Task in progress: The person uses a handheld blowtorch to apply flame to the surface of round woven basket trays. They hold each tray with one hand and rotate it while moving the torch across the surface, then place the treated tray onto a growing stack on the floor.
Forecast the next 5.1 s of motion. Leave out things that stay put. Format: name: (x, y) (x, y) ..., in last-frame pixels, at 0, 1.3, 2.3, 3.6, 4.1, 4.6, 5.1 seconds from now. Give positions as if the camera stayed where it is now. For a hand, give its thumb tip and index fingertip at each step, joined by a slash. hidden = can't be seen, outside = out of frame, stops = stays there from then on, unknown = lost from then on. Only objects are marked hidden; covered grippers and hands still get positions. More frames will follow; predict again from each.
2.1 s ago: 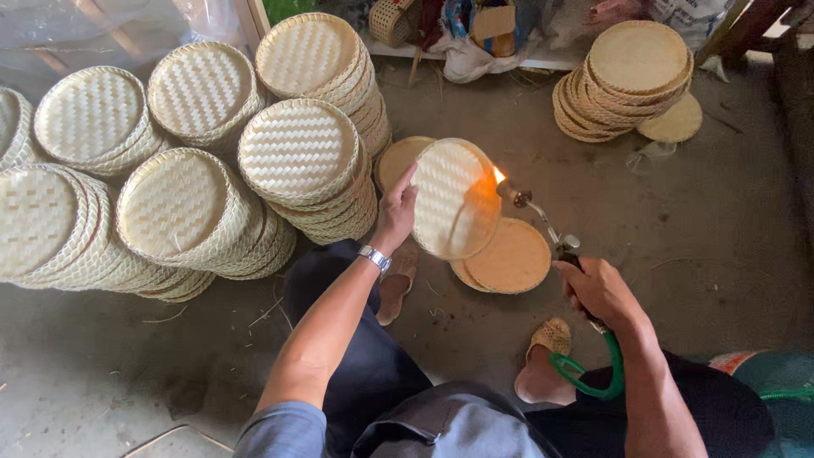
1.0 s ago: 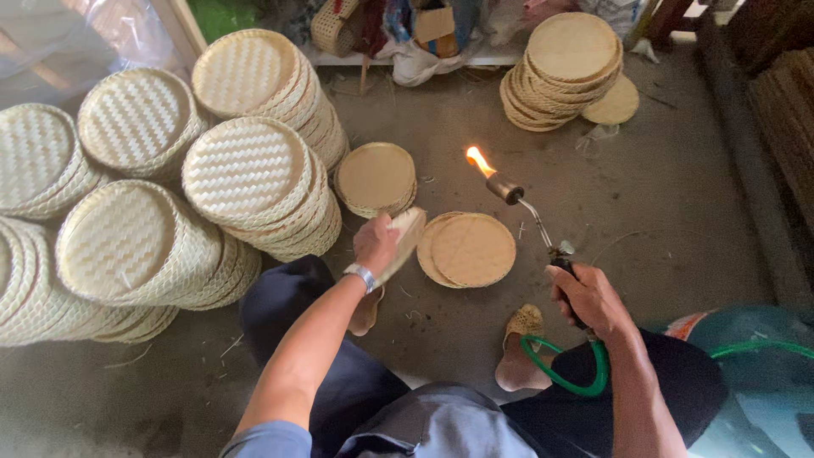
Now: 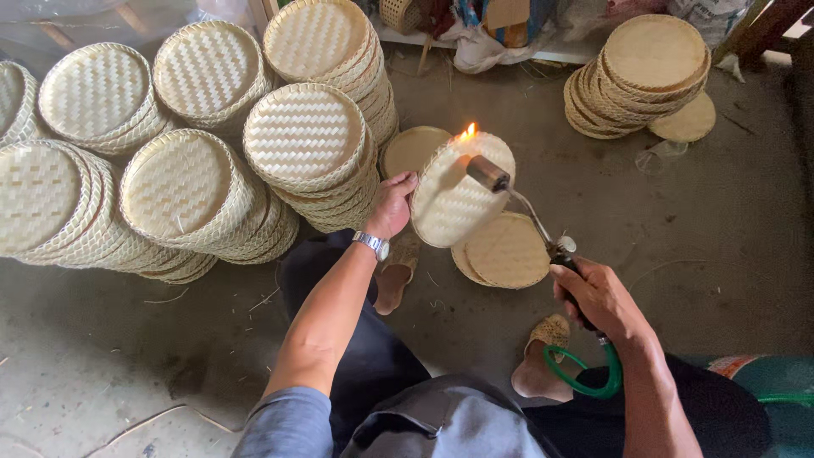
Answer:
gas blowtorch with green hose: (551, 244) (554, 263) (588, 233) (564, 215) (563, 241) (580, 210) (592, 203)
round woven bamboo tray: (462, 190) (434, 132) (435, 131) (459, 163) (458, 165) (471, 176) (454, 163)
left hand: (414, 177)/(420, 173) (377, 153)/(381, 143) (362, 149)/(369, 137) (397, 157)/(399, 154) (414, 163)/(419, 159) (424, 169)/(430, 165) (457, 189)/(462, 180)
right hand: (558, 266)/(564, 293) (565, 282)/(569, 311) (592, 258)/(591, 285) (578, 239)/(576, 267) (569, 267)/(576, 295) (584, 230)/(588, 256) (597, 223)/(601, 249)

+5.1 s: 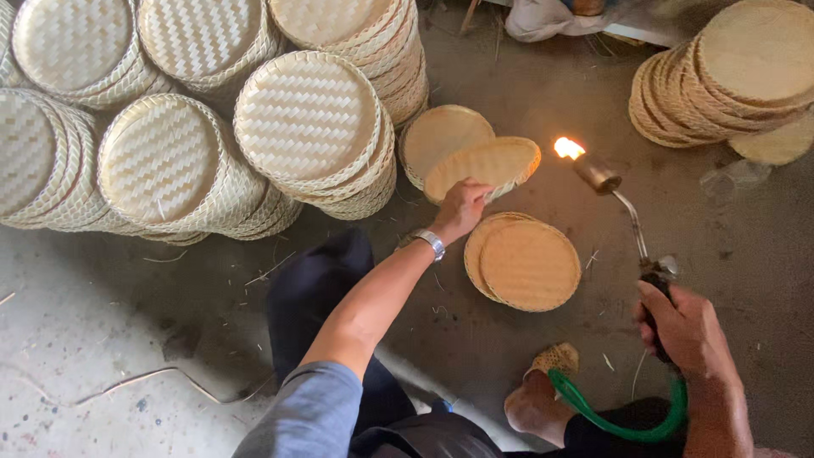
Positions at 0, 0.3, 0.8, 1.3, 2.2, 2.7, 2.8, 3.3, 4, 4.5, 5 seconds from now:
gas blowtorch with green hose: (645, 258) (647, 258) (657, 251) (667, 260) (653, 257) (665, 259) (663, 261) (660, 258) (726, 267) (562, 317) (564, 307)
round woven bamboo tray: (483, 169) (441, 144) stops
round woven bamboo tray: (530, 265) (530, 265) (530, 265) (530, 265) (538, 259) (553, 255) (552, 256) (555, 251) (544, 186) (444, 80) (440, 91)
left hand: (483, 196)/(491, 187) (452, 207)/(445, 169) (483, 274)/(456, 247) (445, 190)/(417, 167) (496, 264)/(491, 267) (516, 259)/(505, 265) (518, 259)/(505, 265) (526, 257)/(522, 256) (502, 213)/(505, 207) (408, 147)/(410, 131) (394, 154)/(395, 142)
right hand: (645, 286)/(643, 317) (648, 284)/(646, 314) (656, 280)/(655, 310) (665, 291)/(668, 317) (653, 284)/(659, 313) (663, 289)/(666, 319) (663, 290)/(665, 318) (656, 283)/(661, 315) (709, 301)/(699, 329) (568, 353)/(571, 370) (566, 339)/(571, 364)

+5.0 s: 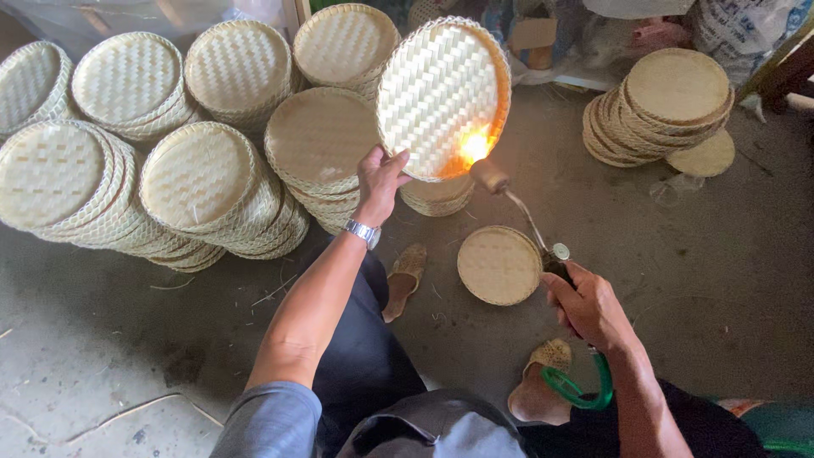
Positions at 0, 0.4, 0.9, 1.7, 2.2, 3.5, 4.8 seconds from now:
gas blowtorch with green hose: (544, 251) (575, 245) (591, 238) (584, 244) (600, 223) (545, 214) (623, 220)
round woven bamboo tray: (443, 99) (468, 114) (474, 131) (469, 134) (462, 135) (483, 169) (528, 203)
left hand: (405, 152)/(404, 145) (406, 149)/(405, 142) (403, 150)/(404, 141) (402, 146)/(404, 139) (402, 147)/(405, 141) (442, 179)/(440, 177) (476, 239)/(456, 220)
right hand: (549, 273)/(554, 295) (574, 271)/(578, 296) (593, 264)/(595, 291) (589, 271)/(589, 298) (604, 249)/(602, 274) (550, 241)/(549, 266) (586, 246)/(592, 246)

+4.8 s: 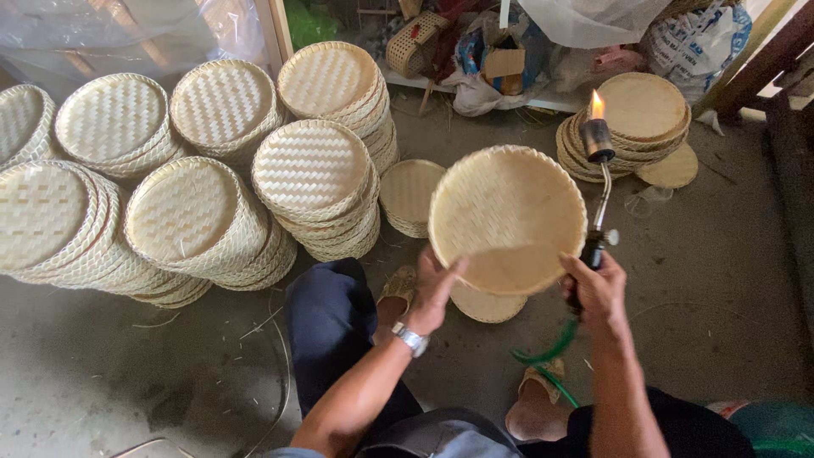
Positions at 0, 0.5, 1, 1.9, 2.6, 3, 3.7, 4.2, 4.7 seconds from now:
gas blowtorch with green hose: (596, 230) (582, 238) (528, 272) (548, 269) (567, 284) (571, 278) (571, 261) (566, 269) (572, 268)
round woven bamboo tray: (507, 220) (498, 275) (446, 227) (445, 224) (445, 204) (448, 199) (443, 183) (449, 190) (461, 265)
left hand: (462, 259)/(441, 242) (446, 240)/(447, 238) (410, 227)/(411, 221) (401, 223)/(403, 220) (398, 219)/(398, 209) (400, 218)/(400, 205) (398, 212)/(395, 204) (405, 216)/(403, 204) (450, 262)/(446, 250)
right hand: (566, 257)/(571, 256) (571, 274)/(576, 273) (540, 295)/(547, 319) (548, 293)/(551, 319) (570, 301)/(570, 330) (574, 299)/(574, 327) (574, 286)/(575, 313) (566, 290)/(566, 319) (572, 291)/(574, 318)

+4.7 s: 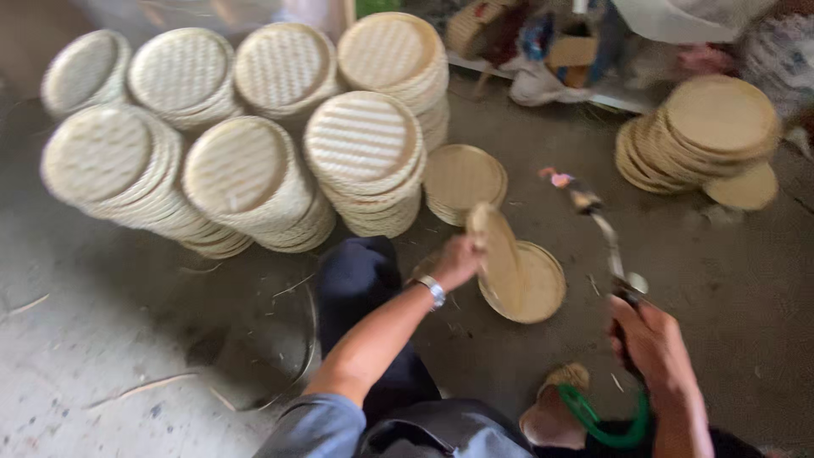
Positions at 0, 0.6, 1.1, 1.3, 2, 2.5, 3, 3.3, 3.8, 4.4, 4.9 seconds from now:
gas blowtorch with green hose: (618, 277) (629, 302) (586, 286) (575, 281) (564, 321) (600, 311) (623, 301) (620, 304) (632, 296) (615, 290) (600, 300)
round woven bamboo tray: (496, 258) (493, 253) (497, 232) (490, 218) (475, 170) (478, 165) (480, 170) (479, 177) (476, 199) (489, 219) (509, 207)
left hand: (485, 253)/(482, 241) (489, 259)/(484, 264) (468, 215)/(473, 221) (463, 210)/(470, 209) (421, 180)/(429, 172) (413, 174)/(418, 164) (411, 159)/(419, 153) (416, 156)/(421, 151) (429, 166)/(437, 165) (468, 201)/(477, 195) (477, 196)/(486, 191)
right hand: (614, 301)/(611, 329) (628, 321)/(627, 340) (590, 309)/(590, 336) (578, 307)/(579, 336) (574, 341)/(577, 370) (605, 334)/(601, 363) (629, 325)/(622, 355) (631, 326)/(618, 345) (643, 320)/(622, 324) (625, 307)/(622, 338) (605, 326)/(610, 358)

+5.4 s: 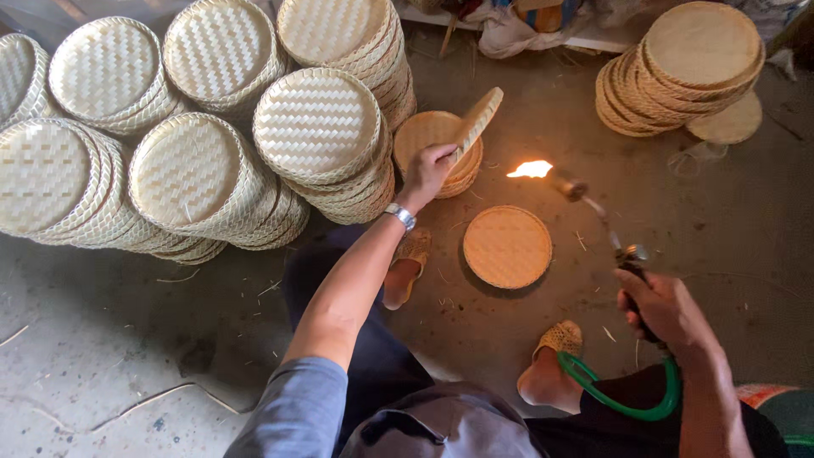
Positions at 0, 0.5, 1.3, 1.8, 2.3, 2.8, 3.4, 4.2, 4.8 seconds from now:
gas blowtorch with green hose: (618, 251) (639, 225) (656, 196) (642, 196) (657, 216) (549, 229) (541, 192) (567, 188) (580, 185)
round woven bamboo tray: (474, 126) (437, 150) (437, 150) (437, 150) (437, 150) (437, 150) (437, 150) (437, 150) hidden
round woven bamboo tray: (507, 247) (507, 247) (504, 242) (498, 254) (504, 179) (422, 63) (393, 63) (422, 90) (437, 116)
left hand: (452, 157)/(456, 145) (462, 238)/(446, 201) (485, 260)/(460, 265) (477, 266)/(473, 267) (465, 209)/(465, 205) (388, 123)/(390, 124) (364, 122)/(366, 132) (377, 129)/(380, 126) (386, 137)/(382, 138)
right hand: (620, 274)/(623, 306) (642, 246)/(642, 276) (655, 218)/(650, 241) (642, 221)/(640, 244) (654, 238)/(647, 255) (558, 257)/(562, 282) (540, 223)/(548, 249) (571, 209)/(584, 243) (585, 206)/(593, 239)

